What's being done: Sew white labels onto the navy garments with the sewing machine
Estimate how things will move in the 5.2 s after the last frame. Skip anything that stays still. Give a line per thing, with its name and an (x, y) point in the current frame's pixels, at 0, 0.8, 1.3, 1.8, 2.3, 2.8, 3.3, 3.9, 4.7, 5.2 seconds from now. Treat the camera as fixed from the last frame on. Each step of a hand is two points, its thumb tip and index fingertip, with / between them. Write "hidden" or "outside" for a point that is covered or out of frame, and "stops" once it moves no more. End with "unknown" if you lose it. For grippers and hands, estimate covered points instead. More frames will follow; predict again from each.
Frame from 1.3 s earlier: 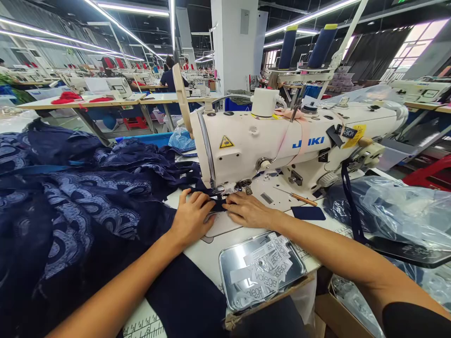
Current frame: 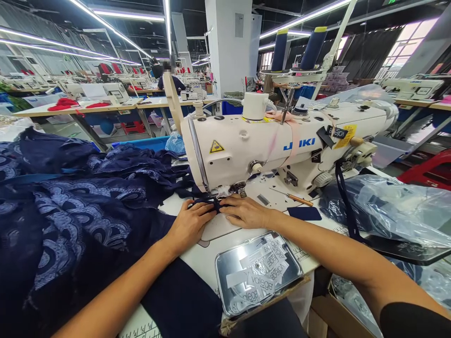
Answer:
navy lace garment: (137, 207) (133, 206) (126, 210) (129, 206) (131, 202) (136, 203) stops
navy lace garment: (182, 300) (182, 300) (182, 300) (182, 300) (182, 300) (174, 305) (183, 297) (168, 245) (155, 251) (146, 258)
white label: hidden hidden hidden hidden hidden hidden hidden hidden (258, 242) (217, 232)
left hand: (207, 217)/(219, 214) (208, 211)/(208, 209) (204, 208)/(210, 200) (205, 206)/(212, 199) (206, 202)/(210, 198) (183, 280)/(189, 273) (176, 268)/(177, 280) (221, 218)/(217, 221) (225, 222)/(224, 226) (226, 231)/(224, 232)
right hand: (227, 217)/(219, 211) (223, 208)/(223, 197) (240, 210)/(235, 211) (233, 214)/(231, 216) (231, 212)/(229, 213) (234, 207)/(233, 200) (252, 215)/(248, 212) (272, 238)/(272, 238) (264, 226)/(269, 226) (223, 220)/(228, 220)

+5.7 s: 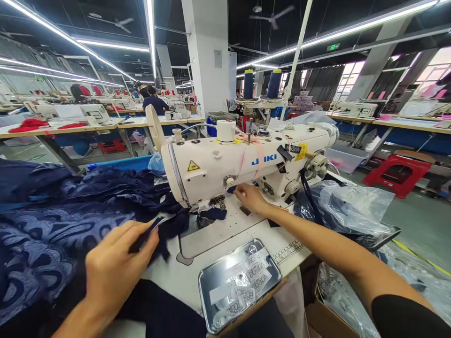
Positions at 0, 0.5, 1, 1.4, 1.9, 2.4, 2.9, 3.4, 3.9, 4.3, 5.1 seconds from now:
navy lace garment: (92, 249) (129, 271) (124, 274) (124, 277) (128, 274) (126, 275) (123, 276) (130, 266) (139, 260) (137, 258) (116, 248)
small navy fabric tab: (233, 190) (225, 208) (216, 230) (212, 232) (207, 236) (208, 238) (203, 241) (205, 230) (206, 227) (207, 224) (199, 224)
left hand: (165, 228)/(163, 229) (200, 241)/(199, 249) (194, 246)/(192, 254) (193, 246)/(191, 255) (198, 242)/(199, 244) (200, 242)/(201, 247) (197, 250)/(195, 253) (200, 242)/(205, 242) (201, 239)/(207, 238) (202, 234)/(208, 234) (178, 231)/(188, 224)
right hand: (235, 193)/(234, 197) (242, 192)/(238, 194) (223, 222)/(220, 224) (212, 231)/(215, 232) (208, 231)/(213, 237) (209, 234)/(209, 239) (214, 245)/(208, 241) (217, 224)/(205, 226) (217, 223)/(205, 225) (215, 220)/(205, 222) (213, 233)/(206, 227)

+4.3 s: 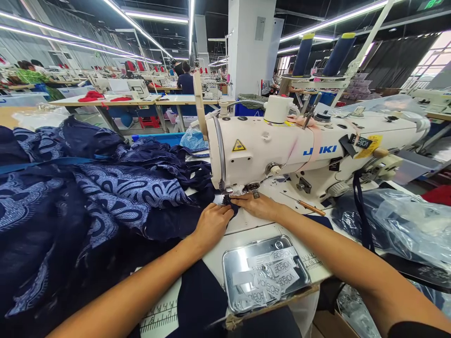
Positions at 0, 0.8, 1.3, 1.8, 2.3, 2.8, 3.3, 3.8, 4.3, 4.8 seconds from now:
navy lace garment: (169, 222) (156, 210) (164, 218) (164, 219) (160, 214) (162, 212) (162, 208) (163, 197) (162, 190) (159, 187)
left hand: (228, 215)/(233, 216) (206, 206)/(215, 202) (224, 209)/(226, 212) (226, 213)/(226, 215) (216, 218)/(229, 215) (215, 217)/(228, 213) (213, 208)/(225, 205) (217, 204)/(220, 197) (218, 201)/(222, 200) (217, 200)/(220, 199)
right hand: (241, 204)/(230, 203) (238, 216)/(232, 209) (239, 211)/(229, 210) (240, 213)/(231, 214) (240, 214)/(231, 213) (238, 215)/(230, 212) (236, 213)/(228, 205) (237, 218)/(238, 205) (245, 211)/(242, 213) (241, 213)/(238, 214)

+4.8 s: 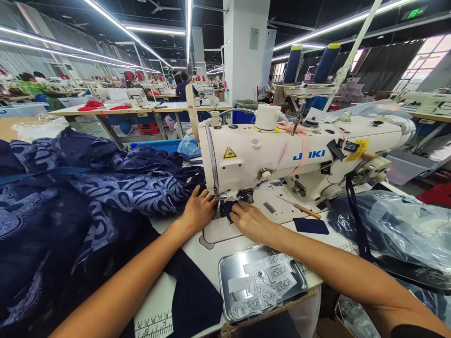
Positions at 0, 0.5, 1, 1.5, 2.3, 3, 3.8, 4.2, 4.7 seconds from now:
navy lace garment: (193, 296) (193, 296) (193, 296) (193, 297) (170, 242) (167, 249) (152, 254) stops
white label: hidden hidden hidden hidden hidden (264, 227) (237, 221) (251, 240) (245, 238)
small navy fabric tab: (227, 208) (226, 208) (233, 206) (239, 202) stops
left hand: (214, 206)/(217, 205) (214, 204)/(216, 203) (239, 327)/(259, 316) (204, 290)/(211, 270) (225, 221)/(228, 217) (257, 246)/(249, 229) (234, 223)/(230, 225) (250, 246)/(245, 246) (237, 242)/(232, 245)
right hand: (237, 218)/(235, 220) (236, 216)/(233, 217) (243, 208)/(240, 205) (245, 210)/(243, 203) (294, 236)/(294, 242) (274, 224)/(276, 226) (254, 229)/(256, 229) (251, 224)/(251, 222) (255, 229)/(256, 228)

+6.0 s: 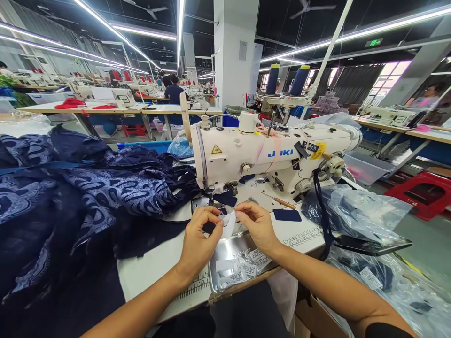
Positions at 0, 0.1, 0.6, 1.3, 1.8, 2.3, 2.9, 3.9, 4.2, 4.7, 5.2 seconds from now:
left hand: (223, 222)/(222, 229) (225, 222)/(223, 229) (229, 221)/(230, 226) (226, 224)/(227, 229) (226, 223)/(228, 230) (226, 223)/(227, 231) (228, 219)/(226, 217) (233, 222)/(232, 222) (230, 221)/(227, 228) (226, 226)/(224, 232) (226, 225)/(226, 230)
right hand: (236, 213)/(235, 211) (236, 213)/(234, 211) (235, 214)/(234, 211) (229, 216)/(228, 221) (229, 217)/(229, 223) (229, 218)/(229, 225) (232, 216)/(231, 223) (233, 213)/(234, 219) (232, 216)/(229, 218) (230, 218)/(230, 223) (229, 220)/(228, 216)

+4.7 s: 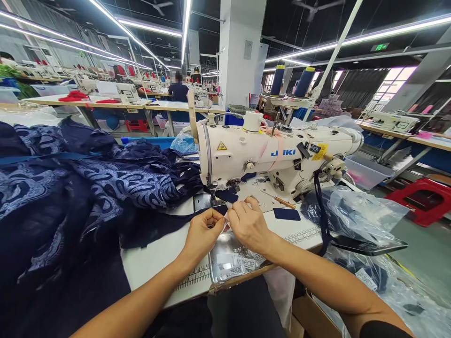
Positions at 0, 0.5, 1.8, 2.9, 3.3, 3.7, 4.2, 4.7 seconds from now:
navy lace garment: (149, 227) (149, 227) (156, 221) stops
white label: (226, 222) (227, 219) (239, 207) stops
left hand: (228, 220)/(226, 226) (227, 219)/(228, 225) (231, 205)/(236, 207) (240, 205)/(240, 208) (240, 205)/(240, 209) (241, 205)/(239, 209) (240, 205)/(239, 210) (242, 211)/(241, 200)
right hand: (232, 213)/(231, 218) (231, 216)/(230, 211) (247, 205)/(245, 206) (246, 205)/(243, 207) (244, 205)/(243, 207) (244, 206)/(244, 208) stops

